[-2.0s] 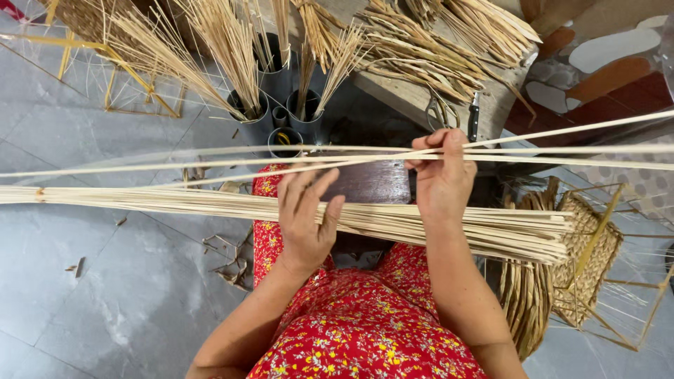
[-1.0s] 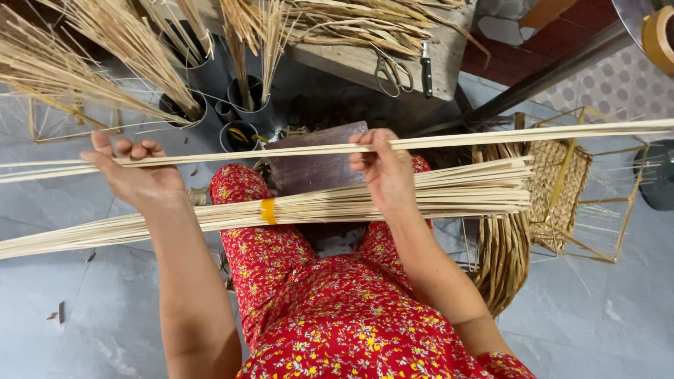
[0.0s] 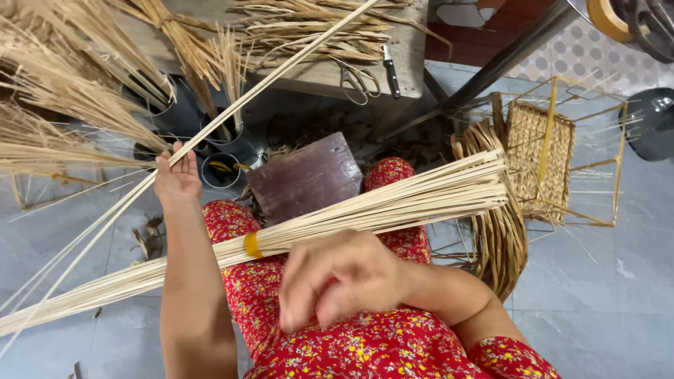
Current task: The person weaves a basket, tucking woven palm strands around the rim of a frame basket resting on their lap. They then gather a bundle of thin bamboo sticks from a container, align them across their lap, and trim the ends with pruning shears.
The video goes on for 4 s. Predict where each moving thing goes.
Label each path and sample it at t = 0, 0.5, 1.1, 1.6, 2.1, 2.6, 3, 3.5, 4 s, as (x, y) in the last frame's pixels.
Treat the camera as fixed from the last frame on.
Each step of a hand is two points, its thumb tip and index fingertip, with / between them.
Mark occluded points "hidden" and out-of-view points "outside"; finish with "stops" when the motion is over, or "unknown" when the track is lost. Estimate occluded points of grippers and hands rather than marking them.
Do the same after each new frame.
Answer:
large bamboo stick bundle with yellow tape: (253, 245) (253, 245) (253, 245) (252, 248) (262, 250) (266, 242) (266, 243) (275, 247) (292, 288)
few long thin bamboo strips: (195, 142) (230, 147) (220, 154) (166, 187) (166, 187) (166, 187) (176, 170) (140, 174) (165, 221)
left hand: (149, 149)/(164, 142) (193, 149)/(205, 144) (193, 150)/(214, 147) (140, 268)/(100, 283) (101, 298)/(126, 300) (112, 271)/(129, 274) (110, 265)/(126, 269) (120, 271)/(125, 269) (113, 326)/(105, 319)

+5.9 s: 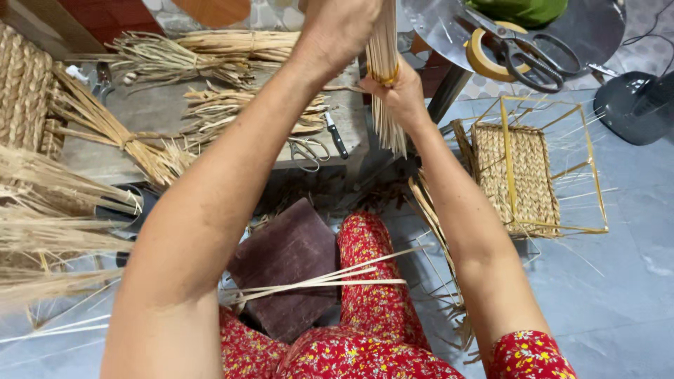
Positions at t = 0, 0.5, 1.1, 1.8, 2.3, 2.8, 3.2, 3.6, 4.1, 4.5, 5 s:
large bamboo stick bundle with yellow tape: (384, 63) (388, 34) outside (372, 1) (365, 2) (357, 1) (351, 3) (342, 18) (323, 36) stops
left hand: outside outside outside (328, 161)/(331, 151) (316, 206)/(318, 200) (316, 213)/(317, 205) (309, 217)/(310, 209) (284, 235)/(283, 225) (127, 261)/(124, 250) outside outside
right hand: (358, 79)/(369, 64) (359, 75)/(374, 66) outside outside outside outside outside (345, 12)/outside (321, 203)/(316, 197) (304, 260)/(299, 253) (299, 275)/(293, 266)

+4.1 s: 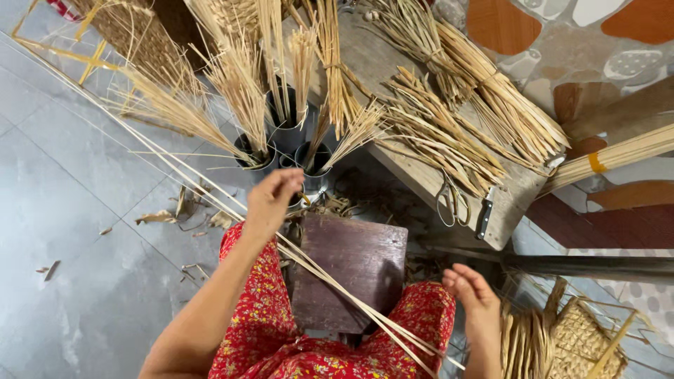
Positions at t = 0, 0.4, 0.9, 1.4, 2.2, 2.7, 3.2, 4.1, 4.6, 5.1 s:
string-tied bundle of bamboo sticks: (274, 58) (274, 58) (274, 58) (273, 54) (274, 62) (268, 56) (266, 60) (269, 60) (253, 63) (265, 52)
left hand: (294, 183)/(299, 172) (203, 73)/(195, 50) (253, 28)/(240, 30) (283, 1)/(273, 8) (288, 22)/(279, 32) outside (269, 13)/(263, 25) (291, 24)/(276, 29) (275, 37)/(257, 37) (279, 54)/(264, 52)
right hand: (461, 278)/(457, 266) (406, 308)/(402, 295) (388, 314)/(387, 298) (388, 312)/(385, 297) (383, 312)/(379, 298) (380, 312)/(376, 297) (378, 311)/(375, 297) (371, 311)/(369, 296) (349, 303)/(347, 286) (271, 130)/(310, 91)

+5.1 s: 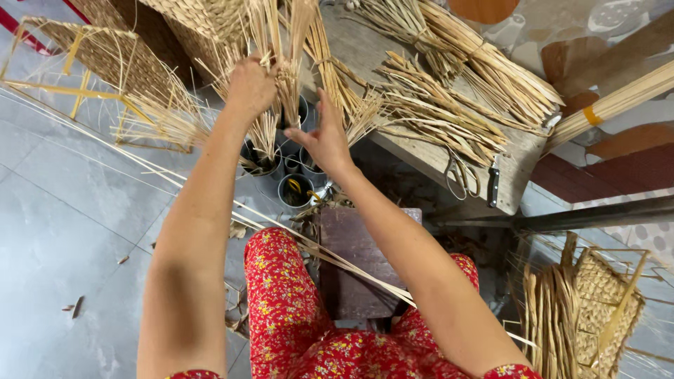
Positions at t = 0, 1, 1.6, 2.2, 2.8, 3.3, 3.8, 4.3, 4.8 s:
small bunch of short bamboo sticks: hidden (308, 69) (307, 66) (337, 93) (365, 52) (453, 49) (551, 178) (468, 212) (411, 208)
string-tied bundle of bamboo sticks: (263, 58) (254, 54) (283, 63) (283, 57) (315, 59) (279, 61) (269, 68) (287, 105) (287, 105)
left hand: (283, 58)/(267, 58) (269, 50)/(260, 58) (295, 76)/(285, 85) (298, 78)/(301, 72) (310, 82)/(323, 76) (288, 67)/(277, 67) (296, 65)/(270, 42) (410, 251)/(414, 216) (417, 241)/(419, 238)
right hand: (288, 133)/(319, 89) (284, 107)/(299, 70) (278, 74)/(274, 48) (299, 95)/(316, 56) (332, 53)/(326, 62) (526, 12)/(491, 38) outside/(653, 130) (497, 195)/(496, 202) (499, 251)/(499, 232)

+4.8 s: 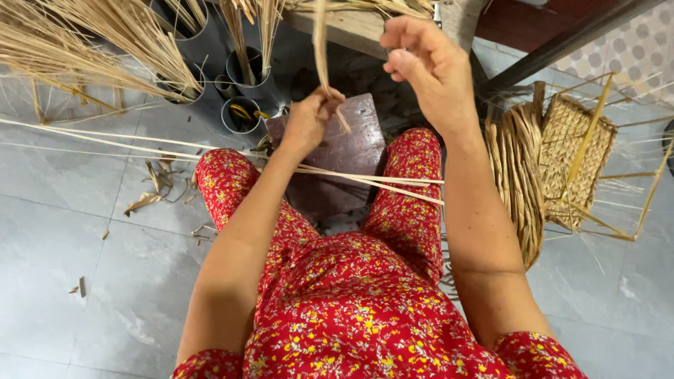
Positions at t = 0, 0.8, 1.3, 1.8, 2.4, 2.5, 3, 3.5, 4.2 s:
few long thin bamboo strips: (184, 152) (184, 152) (184, 152) (222, 153) (220, 164) (222, 164) (232, 157) (201, 215) (213, 217)
small bunch of short bamboo sticks: (321, 63) (309, 167) (297, 157) (298, 162) (288, 165) (291, 164) (311, 163) (283, 208) (298, 199)
left hand: (338, 100)/(341, 98) (346, 189)/(351, 191) (379, 169)/(376, 139) (401, 172)/(394, 169) (399, 181)/(397, 172) (400, 180)/(399, 172) (404, 169)/(412, 156) (392, 194)/(395, 184) (394, 175)/(401, 168)
right hand: (396, 58)/(393, 37) (400, 175)/(399, 169) (410, 172)/(410, 168) (437, 214)/(430, 220) (456, 196)/(452, 193) (461, 197)/(456, 194) (492, 175)/(483, 171) (427, 191)/(421, 188) (455, 176)/(468, 160)

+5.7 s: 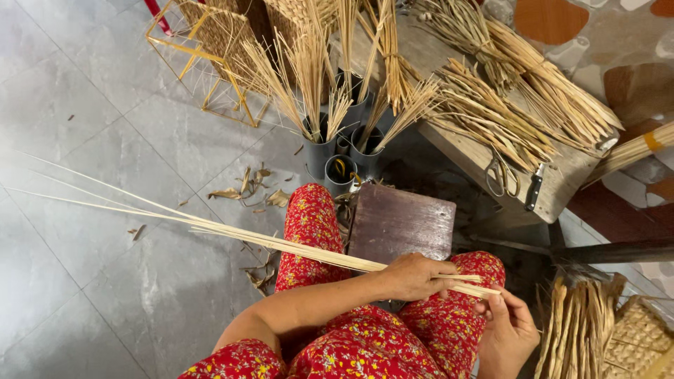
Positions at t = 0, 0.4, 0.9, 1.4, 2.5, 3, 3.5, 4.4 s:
few long thin bamboo strips: (247, 234) (283, 229) (304, 212) (271, 182) (276, 154) (278, 163) (276, 202) (245, 179)
small bunch of short bamboo sticks: (332, 258) (340, 252) (338, 241) (296, 207) (320, 179) (317, 185) (324, 215) (310, 153)
yellow-handled pruning shears: (342, 168) (342, 168) (342, 168) (342, 168) (342, 168) (345, 167) (394, 188) (364, 211)
left hand: (453, 285)/(455, 286) (454, 276)/(456, 272) (436, 262)/(432, 264) (384, 216)/(379, 221) (374, 184)/(364, 190) (378, 189)/(369, 194) (391, 213)/(384, 219) (348, 139)/(351, 139)
right hand: (498, 297)/(499, 289) (495, 291)/(497, 282) (474, 245)/(467, 239) (396, 184)/(391, 182) (354, 151)/(356, 151) (360, 144)/(362, 142) (446, 194)/(446, 193) (420, 184)/(419, 173)

